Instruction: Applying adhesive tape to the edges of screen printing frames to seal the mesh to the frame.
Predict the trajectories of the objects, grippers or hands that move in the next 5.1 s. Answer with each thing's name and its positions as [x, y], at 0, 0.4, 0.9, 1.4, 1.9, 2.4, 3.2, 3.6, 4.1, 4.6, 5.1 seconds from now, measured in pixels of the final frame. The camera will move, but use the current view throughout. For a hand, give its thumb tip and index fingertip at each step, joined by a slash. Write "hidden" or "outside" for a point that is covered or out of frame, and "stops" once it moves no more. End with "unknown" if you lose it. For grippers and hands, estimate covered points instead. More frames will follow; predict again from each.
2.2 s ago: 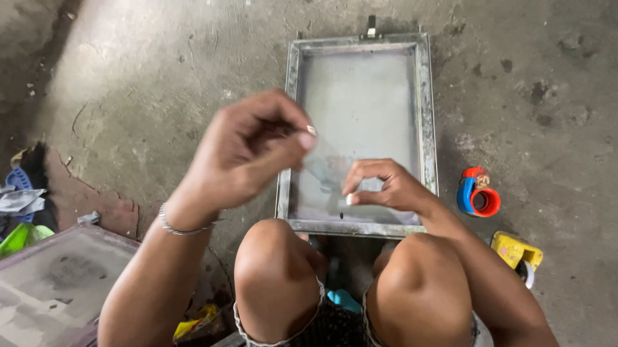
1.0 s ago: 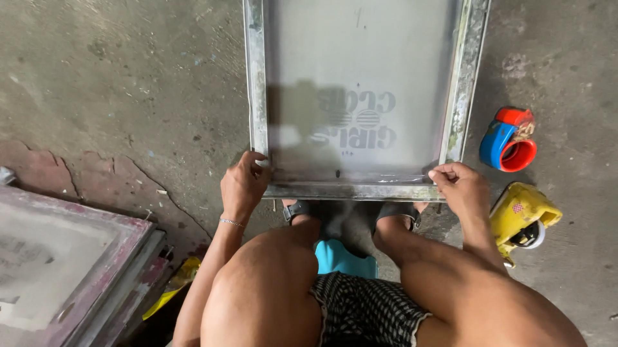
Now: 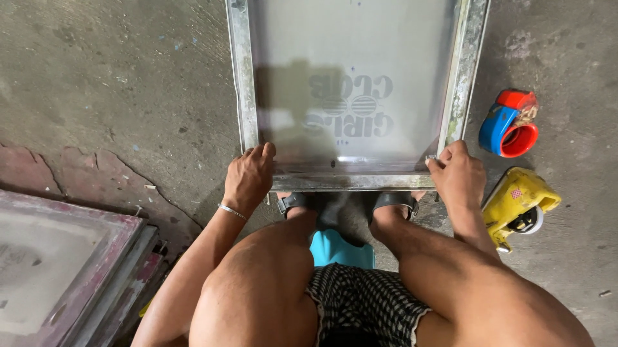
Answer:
metal screen printing frame with GIRLS CLUB design: [355, 50] [355, 50] [355, 50] [355, 50] [355, 50] [355, 50] [355, 50] [355, 50] [371, 27] outside [312, 17]
strip of clear tape: [350, 165] [349, 166] [349, 168] [350, 170] [350, 173] [351, 173] [351, 179] [351, 178] hidden hidden hidden
left hand: [269, 163]/[269, 158] [271, 163]/[270, 159] [272, 161]/[272, 152] [303, 198]/[295, 175] [303, 200]/[295, 173] [306, 201]/[293, 176] [316, 202]/[293, 179] [292, 179]/[286, 167] [257, 116]/[255, 125] outside/[70, 17] [176, 188]/[196, 164]
right hand: [429, 162]/[444, 161] [428, 164]/[440, 162] [426, 164]/[437, 160] [353, 186]/[351, 177] [363, 183]/[374, 179] [315, 188]/[326, 178] [378, 208]/[394, 180] [409, 186]/[421, 169] [507, 121]/[493, 132] outside [573, 105]/[530, 100]

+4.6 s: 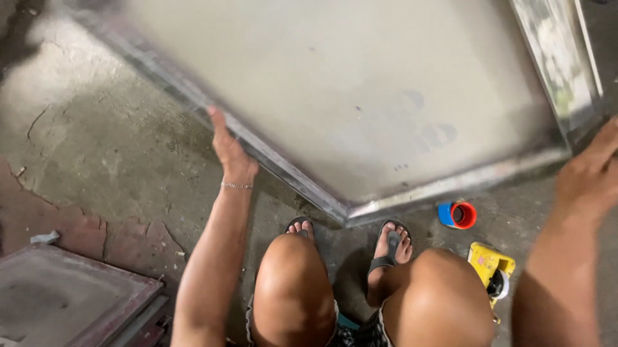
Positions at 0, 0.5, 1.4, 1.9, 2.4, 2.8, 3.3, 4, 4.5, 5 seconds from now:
metal screen printing frame with GIRLS CLUB design: [323, 48] [319, 127] [322, 173] stops
red and blue tape dispenser: [457, 214] [457, 214] [454, 206] [423, 192] [370, 207] [332, 207] [439, 228] [442, 226] [468, 203] [468, 202]
long strip of clear tape: hidden hidden hidden hidden hidden [305, 185] [314, 220] [319, 213] [386, 196] [407, 186]
left hand: [216, 114]/[232, 106] [238, 195]/[244, 199] [274, 220]/[275, 236] [328, 195]/[328, 184] [357, 197]/[353, 188] [307, 185]/[305, 185] [210, 218]/[207, 220] [224, 205]/[221, 205] [346, 157]/[340, 161] [339, 134]/[330, 134]
right hand: [588, 153]/[610, 128] [461, 165]/[447, 172] [448, 189]/[458, 206] [412, 202]/[426, 192] [363, 223]/[370, 209] [334, 214]/[341, 202] [429, 237]/[448, 242] [437, 227]/[462, 237] [463, 190]/[464, 204] [521, 226]/[444, 222]

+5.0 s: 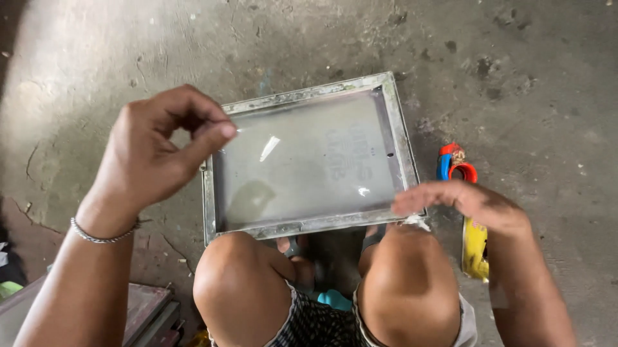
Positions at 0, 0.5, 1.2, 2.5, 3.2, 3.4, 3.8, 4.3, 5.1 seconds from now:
long strip of clear tape: [323, 173] [281, 186] [280, 183] [314, 212] [312, 211] [313, 211] [314, 213] [312, 209] [315, 215]
left hand: [233, 132]/[226, 133] [144, 124]/[135, 128] [131, 107]/[125, 112] [224, 217]/[222, 219] [224, 221]/[222, 225] [225, 222]/[222, 225] [230, 226]/[220, 215] [271, 234]/[257, 216] [288, 237]/[289, 217]
right hand: [467, 195]/[401, 199] [462, 292]/[428, 244] [463, 299]/[462, 290] [408, 196]/[420, 191] [405, 196]/[415, 192] [403, 195]/[413, 191] [401, 195]/[408, 189] [346, 209]/[347, 207] [308, 221]/[316, 216]

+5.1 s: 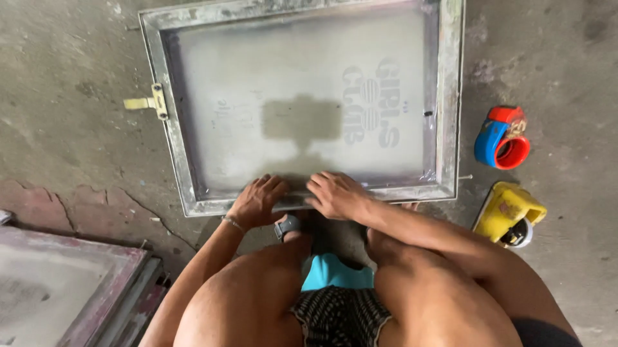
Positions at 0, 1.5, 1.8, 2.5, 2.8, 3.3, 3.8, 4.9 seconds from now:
metal screen printing frame with GIRLS CLUB design: [309, 106] [308, 110] [308, 72] outside [342, 72] [325, 70] stops
red and blue tape dispenser: [502, 139] [502, 139] [502, 139] [502, 139] [502, 139] [502, 139] [500, 126] [343, 201]
left hand: [283, 212]/[284, 189] [167, 170]/[189, 182] [147, 192]/[181, 191] [174, 166]/[205, 148] [232, 176]/[237, 175] [237, 173]/[237, 178] [232, 174]/[211, 162] [313, 201]/[311, 192]
right hand: [308, 198]/[317, 188] [454, 166]/[464, 169] [545, 196]/[602, 190] [562, 140]/[525, 131] [470, 148]/[451, 158] [440, 130]/[431, 144] [472, 143]/[500, 143] [335, 246]/[348, 217]

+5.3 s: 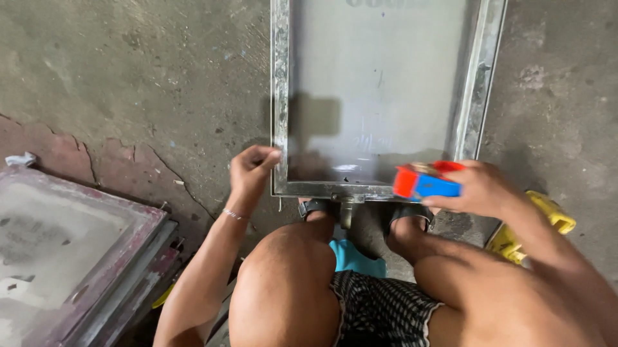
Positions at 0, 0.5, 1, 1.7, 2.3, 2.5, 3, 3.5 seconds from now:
red and blue tape dispenser: [428, 181] [485, 193] [530, 150] [521, 156] stops
strip of clear tape: [338, 164] [368, 178] [449, 149] [501, 286] [371, 172] stops
left hand: [282, 154]/[278, 154] [282, 172]/[280, 175] [408, 158]/[406, 158] [404, 224]/[388, 218] [262, 150]/[257, 146] [282, 159]/[276, 155] [290, 167]/[284, 153] [295, 166]/[296, 156]
right hand: [428, 204]/[444, 185] [481, 207]/[515, 214] [528, 141]/[519, 160] [472, 280]/[445, 260] [482, 184]/[480, 182] [460, 180]/[465, 181] [450, 171]/[457, 175] [445, 174]/[456, 176]

